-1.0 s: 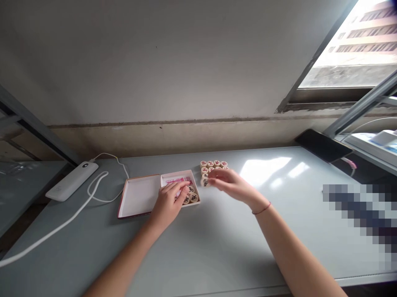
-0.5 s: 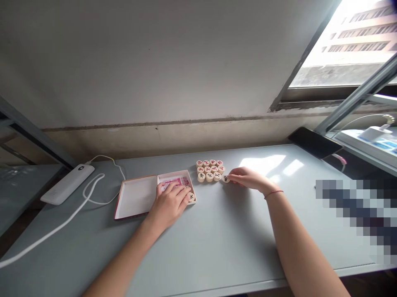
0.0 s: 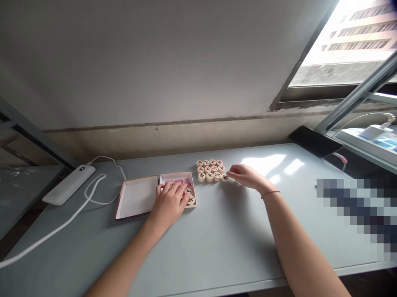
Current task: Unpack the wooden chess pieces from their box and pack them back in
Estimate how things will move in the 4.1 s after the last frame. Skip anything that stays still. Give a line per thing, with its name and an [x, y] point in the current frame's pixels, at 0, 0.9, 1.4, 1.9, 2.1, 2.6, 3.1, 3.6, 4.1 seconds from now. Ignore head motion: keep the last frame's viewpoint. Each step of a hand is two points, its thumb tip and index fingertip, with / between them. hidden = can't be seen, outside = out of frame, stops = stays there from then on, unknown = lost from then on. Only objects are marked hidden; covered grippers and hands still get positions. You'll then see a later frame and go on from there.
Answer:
round wooden chess piece: hidden [187, 189] [188, 188] [216, 171] [230, 176] [226, 174] stops
left hand: [187, 192]/[188, 189] [185, 185]/[186, 184] [185, 189]/[186, 184] [184, 191]/[187, 188] [185, 198]/[187, 193] [185, 205]/[186, 195] [186, 203]/[185, 194] [177, 204]/[176, 189] [169, 206]/[168, 201]
right hand: [228, 175]/[236, 179] [193, 199]/[190, 187] [190, 190]/[195, 195] [218, 170]/[220, 176] [231, 171]/[237, 180] [226, 172]/[232, 180] [225, 182]/[229, 180] [218, 179]/[230, 184] [189, 206]/[190, 187]

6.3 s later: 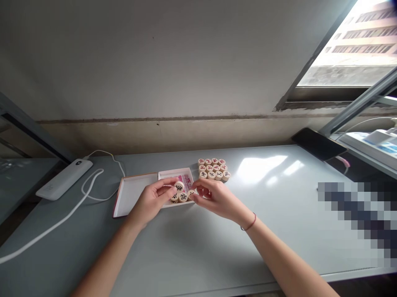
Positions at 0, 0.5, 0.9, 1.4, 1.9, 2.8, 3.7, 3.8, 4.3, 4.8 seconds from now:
round wooden chess piece: [179, 186] [198, 182] [205, 184] stops
round wooden chess piece: hidden hidden hidden hidden hidden [190, 190] [213, 185] [213, 186] hidden hidden
round wooden chess piece: hidden hidden hidden hidden hidden hidden hidden hidden [176, 192] [191, 192]
left hand: [177, 188]/[178, 180] [183, 194]/[185, 188] [180, 199]/[183, 193] [180, 203]/[182, 194] [176, 193]/[179, 192] [183, 196]/[186, 179] [176, 199]/[177, 196] [176, 200]/[175, 198] [175, 192]/[179, 191] [189, 193]/[189, 191]
right hand: [193, 196]/[193, 194] [202, 185]/[209, 191] [210, 186]/[220, 190] [205, 190]/[215, 191] [204, 191]/[216, 195] [192, 193]/[198, 202] [216, 187]/[224, 194] [214, 190]/[223, 196] [208, 194]/[220, 199] [192, 201]/[200, 205]

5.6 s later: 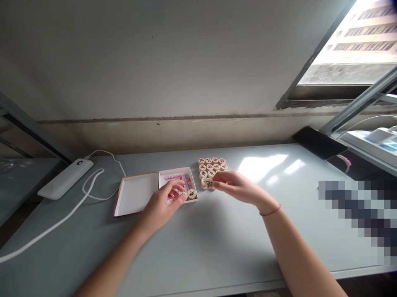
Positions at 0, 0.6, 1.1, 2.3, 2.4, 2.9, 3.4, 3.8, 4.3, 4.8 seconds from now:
round wooden chess piece: [210, 183] [221, 182] [212, 181] stops
round wooden chess piece: hidden hidden hidden [187, 196] [189, 197] [223, 189] [218, 184] hidden hidden hidden
round wooden chess piece: hidden hidden hidden hidden hidden [183, 197] [183, 197] [183, 197] [186, 196] [193, 197]
left hand: [185, 195]/[184, 188] [185, 203]/[185, 195] [183, 201]/[187, 194] [191, 203]/[184, 197] [191, 203]/[186, 196] [178, 193]/[180, 195] [182, 202]/[179, 198] [188, 206]/[185, 197] [182, 196]/[186, 196] [185, 194]/[188, 192]
right hand: [210, 185]/[219, 192] [223, 184]/[230, 190] [213, 190]/[227, 190] [192, 197]/[193, 203] [192, 196]/[194, 202] [226, 188]/[234, 193] [221, 184]/[227, 191] [211, 188]/[224, 194] [199, 199]/[197, 199] [193, 204]/[189, 196]

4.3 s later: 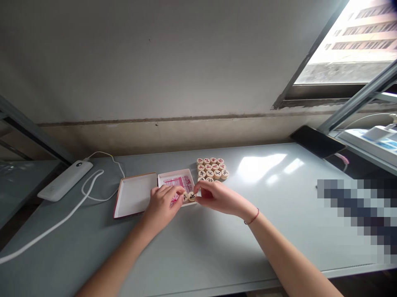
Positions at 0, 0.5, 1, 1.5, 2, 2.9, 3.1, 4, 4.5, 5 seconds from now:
round wooden chess piece: [185, 196] [191, 197] [222, 177] [221, 183] [217, 181] stops
round wooden chess piece: [192, 196] [192, 196] [192, 196] [192, 196] [192, 196] [191, 194] [190, 194] [192, 194] [226, 186] [225, 183]
left hand: [181, 196]/[185, 196] [184, 194]/[186, 193] [187, 202]/[190, 198] [185, 205]/[189, 194] [187, 203]/[190, 195] [191, 199]/[193, 190] [191, 199]/[193, 189] [185, 191]/[184, 192] [185, 194]/[190, 197] [184, 195]/[190, 196]
right hand: [197, 199]/[196, 199] [191, 204]/[187, 196] [222, 183]/[221, 182] [222, 188]/[224, 187] [216, 189]/[225, 193] [195, 200]/[192, 196] [194, 198]/[194, 201] [197, 200]/[192, 192] [229, 189]/[231, 191] [228, 187]/[229, 188]

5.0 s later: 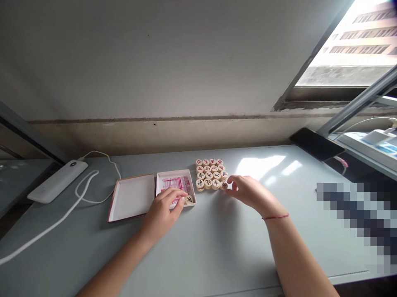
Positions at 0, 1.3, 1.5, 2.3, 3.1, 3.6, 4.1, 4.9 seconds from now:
round wooden chess piece: [189, 200] [203, 193] [227, 183] [224, 182] stops
folded pink-lined plastic chessboard sheet: [175, 186] [175, 186] [175, 186] [175, 186] [168, 193] [183, 194] [220, 211] [222, 210]
left hand: [182, 198]/[188, 199] [194, 205]/[194, 199] [191, 210]/[192, 204] [165, 204]/[165, 187] [159, 217]/[164, 212] [165, 208]/[161, 213] [165, 199]/[163, 204] [179, 230]/[171, 235]
right hand: [227, 189]/[228, 191] [206, 198]/[212, 203] [229, 183]/[237, 192] [222, 188]/[235, 192] [179, 185]/[177, 182] [199, 176]/[202, 178] [220, 197]/[224, 192] [190, 236]/[195, 241]

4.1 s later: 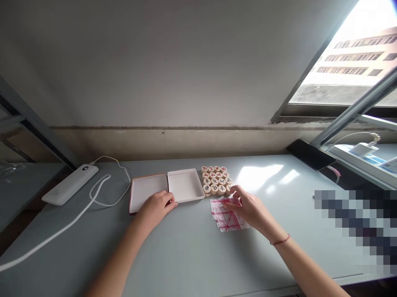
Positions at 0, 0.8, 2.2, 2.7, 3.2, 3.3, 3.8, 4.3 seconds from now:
folded pink-lined plastic chessboard sheet: [229, 214] [230, 214] [230, 214] [230, 214] [230, 214] [228, 214] [228, 216] [190, 213]
white box tray: [185, 186] [185, 186] [185, 186] [185, 186] [185, 186] [188, 186] [187, 194] [189, 210]
left hand: [176, 202]/[173, 207] [189, 233]/[183, 237] [188, 228]/[185, 234] [191, 228]/[185, 236] [182, 206]/[186, 201] [182, 206]/[186, 201] [179, 209]/[184, 212] [185, 233]/[188, 230]
right hand: [227, 201]/[231, 197] [200, 238]/[205, 243] [199, 236]/[204, 242] [198, 235]/[203, 242] [230, 213]/[224, 211] [229, 214]/[226, 214] [224, 210]/[230, 218] [193, 207]/[195, 213]

